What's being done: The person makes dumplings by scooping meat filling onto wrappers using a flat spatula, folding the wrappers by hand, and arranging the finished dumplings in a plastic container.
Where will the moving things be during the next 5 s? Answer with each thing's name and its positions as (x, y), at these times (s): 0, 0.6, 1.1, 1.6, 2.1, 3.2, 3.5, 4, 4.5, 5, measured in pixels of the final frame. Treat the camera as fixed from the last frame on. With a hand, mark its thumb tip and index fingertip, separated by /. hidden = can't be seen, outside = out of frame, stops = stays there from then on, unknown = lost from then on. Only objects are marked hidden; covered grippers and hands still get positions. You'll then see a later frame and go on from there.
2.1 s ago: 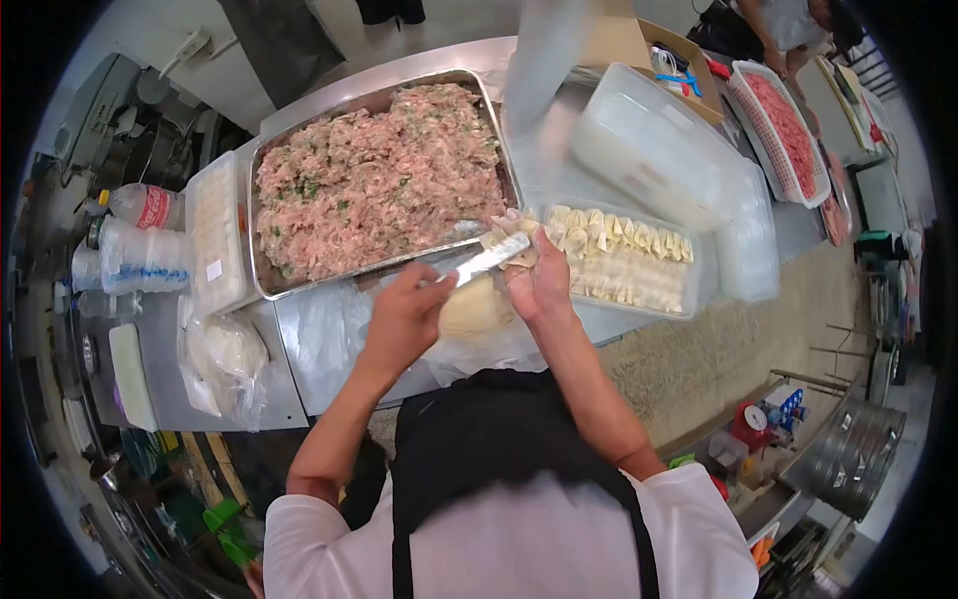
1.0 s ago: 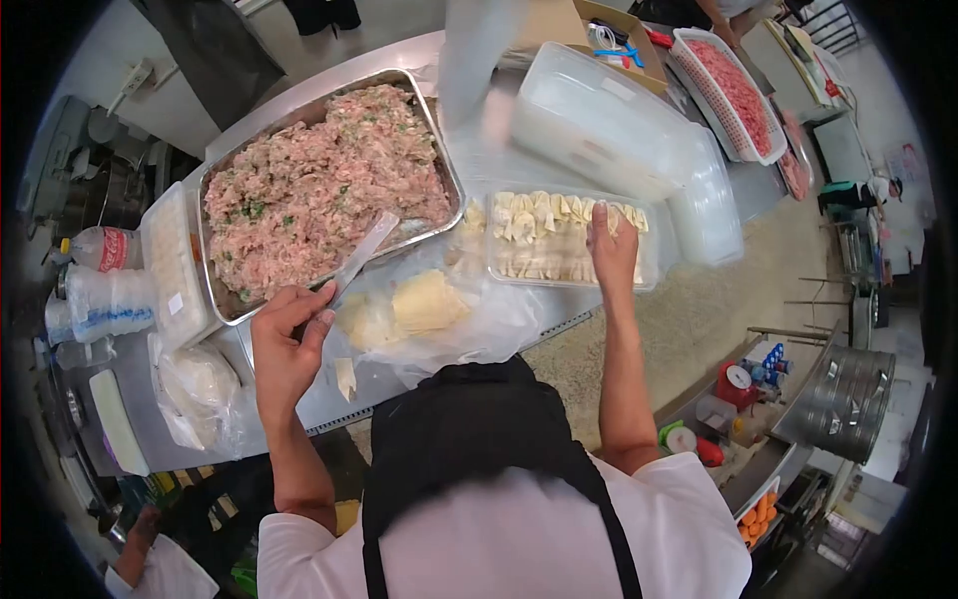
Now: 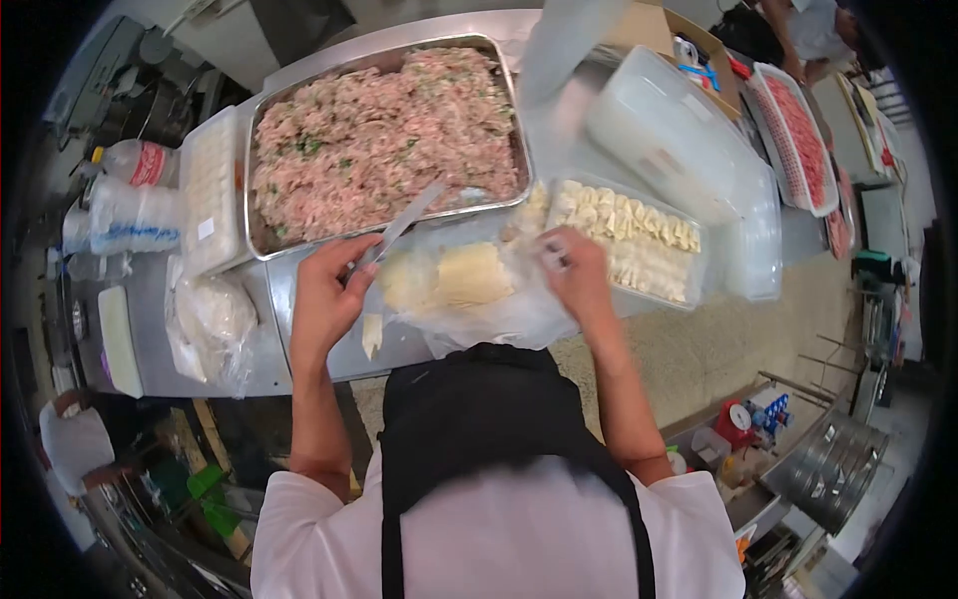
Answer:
flat metal spatula: (398, 228) (382, 226) (396, 217) (401, 203) (466, 241) (419, 207) (412, 212) (407, 217) (372, 240) (355, 212)
dumpling wrapper: hidden (457, 266) (464, 260) (529, 238) (537, 219) (597, 226) (669, 227) hidden hidden hidden
left hand: (373, 270)/(378, 235) (355, 213)/(369, 200) (366, 224)/(386, 213) (378, 214)/(395, 203) (422, 277)/(438, 257) (380, 267)/(393, 237) (377, 268)/(384, 240) (372, 277)/(378, 248) (361, 289)/(358, 257) (333, 225)/(340, 215)
right hand: (532, 264)/(541, 244) (469, 278)/(469, 275) (475, 274)/(478, 269) (564, 220)/(522, 204) (558, 203)/(533, 188) (579, 205)/(570, 216) (658, 216)/(659, 227) (633, 237)/(652, 223) (460, 299)/(461, 289) (479, 259)/(481, 252)

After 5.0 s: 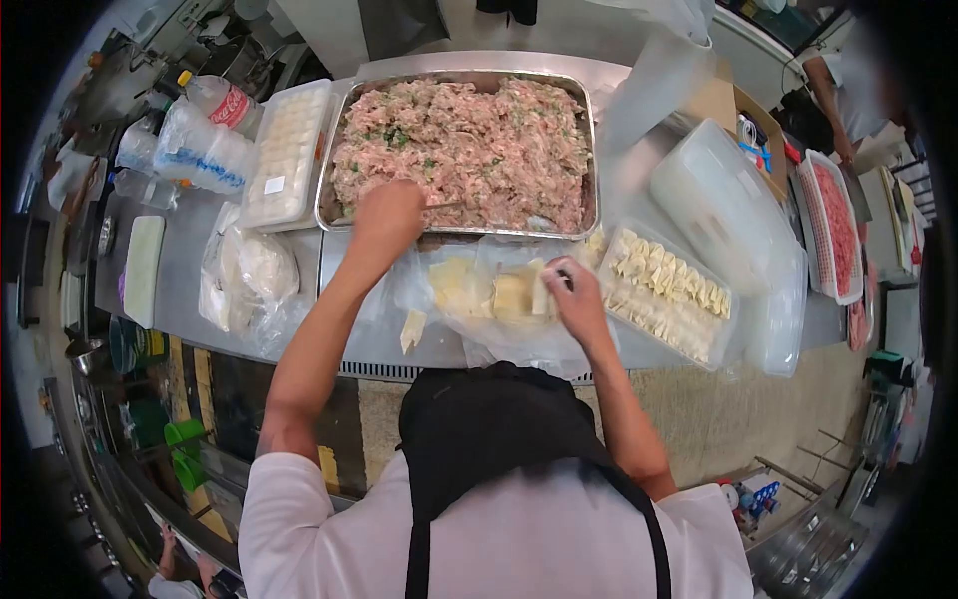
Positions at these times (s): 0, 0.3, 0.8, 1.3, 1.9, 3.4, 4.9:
flat metal spatula: (434, 208) (449, 209) (471, 211) (532, 236) (547, 239) (459, 226) (491, 220)
dumpling wrapper: (539, 291) (595, 273) (584, 248) (566, 233) (583, 219) hidden hidden
left hand: (411, 215)/(419, 208) (422, 214)/(439, 209) (446, 220)/(461, 211) (487, 267)/(503, 249) (496, 272)/(521, 251) (429, 272)/(435, 240) (461, 223)/(479, 219)
right hand: (539, 280)/(541, 274) (636, 257)/(605, 242) (619, 244)/(592, 223) (586, 220)/(566, 204) (579, 254)/(583, 223) (643, 291)/(653, 280) (612, 277)/(591, 261)

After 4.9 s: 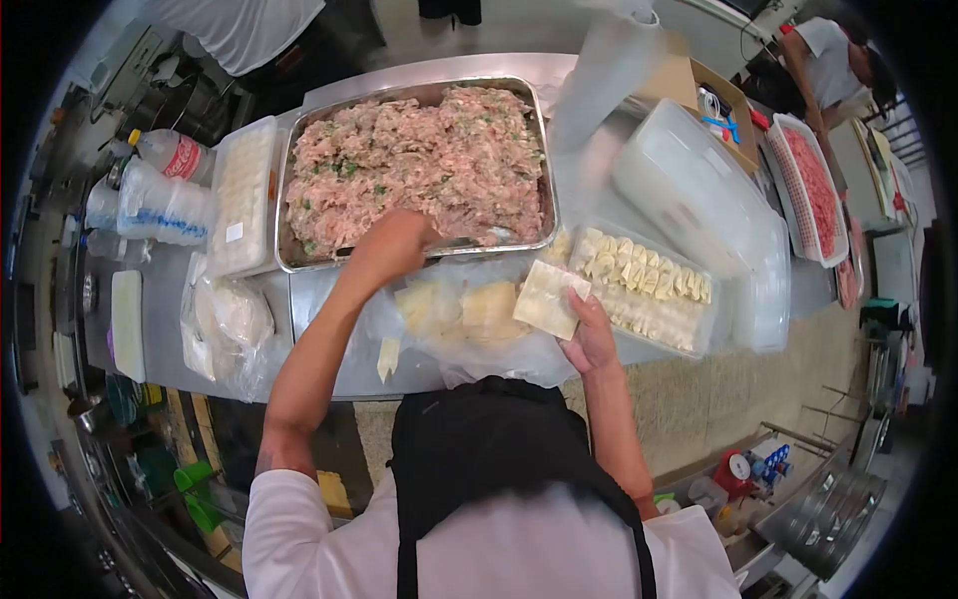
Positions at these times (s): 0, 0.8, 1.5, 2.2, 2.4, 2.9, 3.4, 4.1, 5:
flat metal spatula: (446, 241) (437, 239) (549, 308) (599, 312) (597, 345) (549, 289) (527, 281) (455, 274) (453, 218)
dumpling wrapper: (551, 298) (571, 276) (599, 291) (630, 301) (622, 329) (708, 316) (688, 293) hidden hidden
dumpling wrapper: hidden hidden hidden hidden hidden hidden hidden (496, 306) (569, 295)
left hand: (416, 250)/(433, 242) (397, 253)/(413, 238) (494, 333)/(520, 319) (542, 340)/(568, 323) (546, 359)/(572, 346) (516, 322)/(539, 295) (481, 322)/(502, 290) (432, 318)/(433, 288) (434, 223)/(434, 220)
right hand: (576, 284)/(554, 269) (603, 266)/(581, 244) (626, 283)/(605, 260) (623, 329)/(631, 291) (613, 320)/(621, 315) (710, 307)/(703, 313) (672, 295)/(687, 289) (508, 337)/(509, 327) (609, 283)/(575, 269)

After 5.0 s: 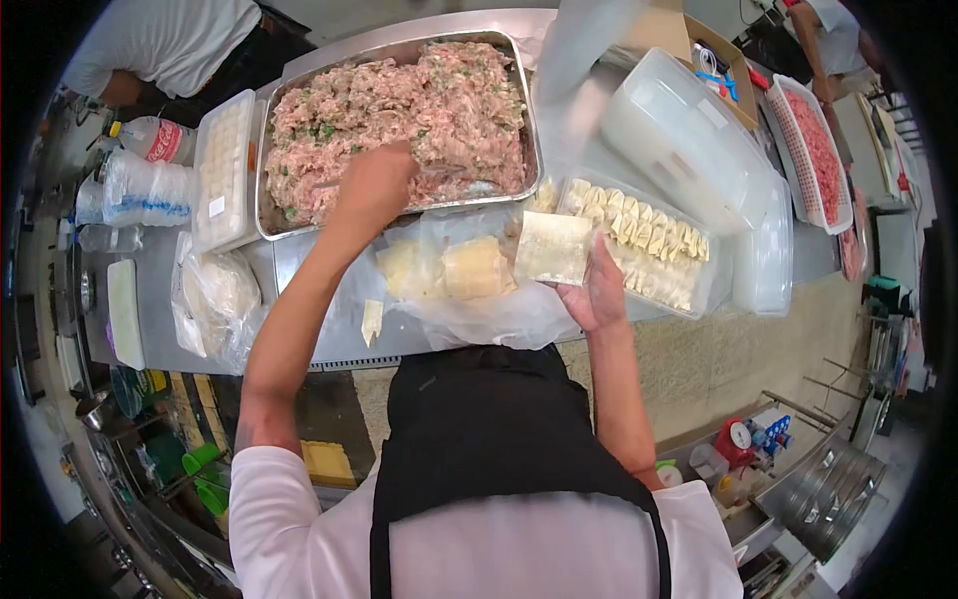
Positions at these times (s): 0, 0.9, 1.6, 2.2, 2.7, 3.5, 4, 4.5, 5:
flat metal spatula: (427, 171) (447, 197) (494, 234) (525, 263) (485, 219) (433, 220) (369, 234) (391, 194) (405, 206)
dumpling wrapper: (552, 247) (574, 222) (553, 212) (556, 244) (707, 254) hidden hidden hidden hidden
dumpling wrapper: hidden hidden hidden hidden hidden hidden (467, 257) (544, 242) (532, 212)
left hand: (407, 177)/(407, 174) (410, 208)/(434, 193) (449, 262)/(468, 243) (471, 282)/(493, 264) (432, 260)/(449, 230) (395, 264)/(405, 232) (349, 270)/(356, 246) (364, 203)/(375, 195) (360, 222)/(384, 207)
right hand: (595, 234)/(558, 219) (605, 217)/(581, 197) (577, 197)/(553, 179) (543, 245)/(550, 229) (705, 243)/(710, 249) (629, 251)/(638, 237) (469, 272)/(474, 266) (580, 225)/(546, 213) (566, 199)/(539, 187)

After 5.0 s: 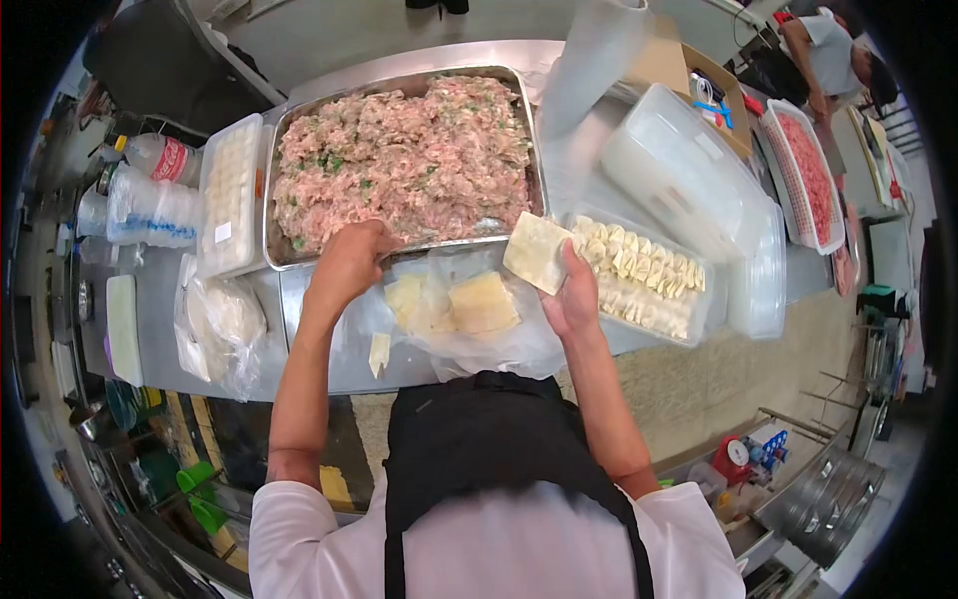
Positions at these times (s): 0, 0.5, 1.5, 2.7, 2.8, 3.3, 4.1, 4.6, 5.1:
flat metal spatula: (416, 244) (432, 233) (417, 220) (487, 273) (505, 264) (502, 287) (460, 244) (431, 250) (389, 254)
dumpling wrapper: (539, 252) (555, 256) (532, 220) (535, 240) (539, 242) (536, 265) (705, 287) hidden hidden
left hand: (372, 258)/(396, 244) (398, 242)/(416, 232) (390, 275)/(404, 237) (453, 315)/(474, 287) (466, 313)/(483, 281) (456, 322)/(475, 294) (419, 295)/(428, 259) (400, 300)/(403, 265) (373, 300)/(373, 268)
right hand: (572, 239)/(545, 226) (587, 246)/(564, 228) (567, 214)/(537, 193) (561, 227)/(536, 211) (563, 228)/(538, 212) (528, 264)/(529, 242) (694, 287)/(708, 277) (684, 297)/(699, 286) (477, 324)/(474, 317)

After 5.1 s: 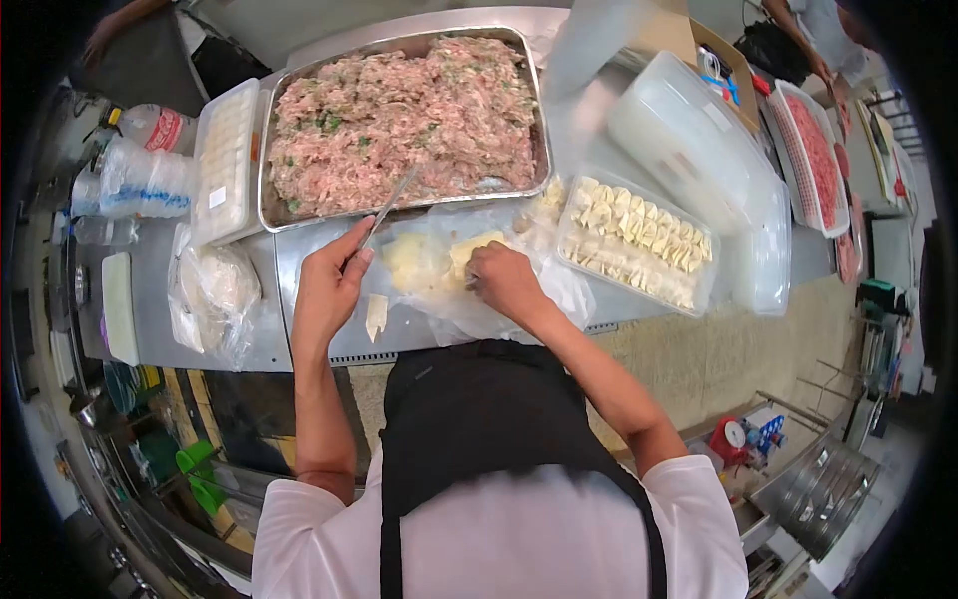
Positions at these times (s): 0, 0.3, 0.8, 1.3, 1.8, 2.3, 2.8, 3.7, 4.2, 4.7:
flat metal spatula: (388, 207) (369, 210) (414, 192) (441, 187) (469, 173) (443, 190) (462, 233) (408, 173) (426, 173) (473, 180)
dumpling wrapper: (476, 255) (474, 258) (479, 253) (519, 253) (488, 250) (513, 256) (517, 216) (537, 214) (548, 213) (576, 218)
left hand: (370, 255)/(371, 222) (348, 210)/(357, 196) (384, 190)/(396, 184) (415, 188)/(435, 178) (446, 182)/(460, 172) (415, 205)/(433, 194) (424, 275)/(440, 249) (364, 187)/(386, 172) (390, 178)/(411, 167) (427, 190)/(455, 179)
right hand: (478, 284)/(475, 277) (482, 283)/(478, 279) (488, 276)/(485, 271) (534, 248)/(528, 244) (502, 260)/(500, 256) (557, 235)/(517, 218) (544, 196)/(513, 186) unknown

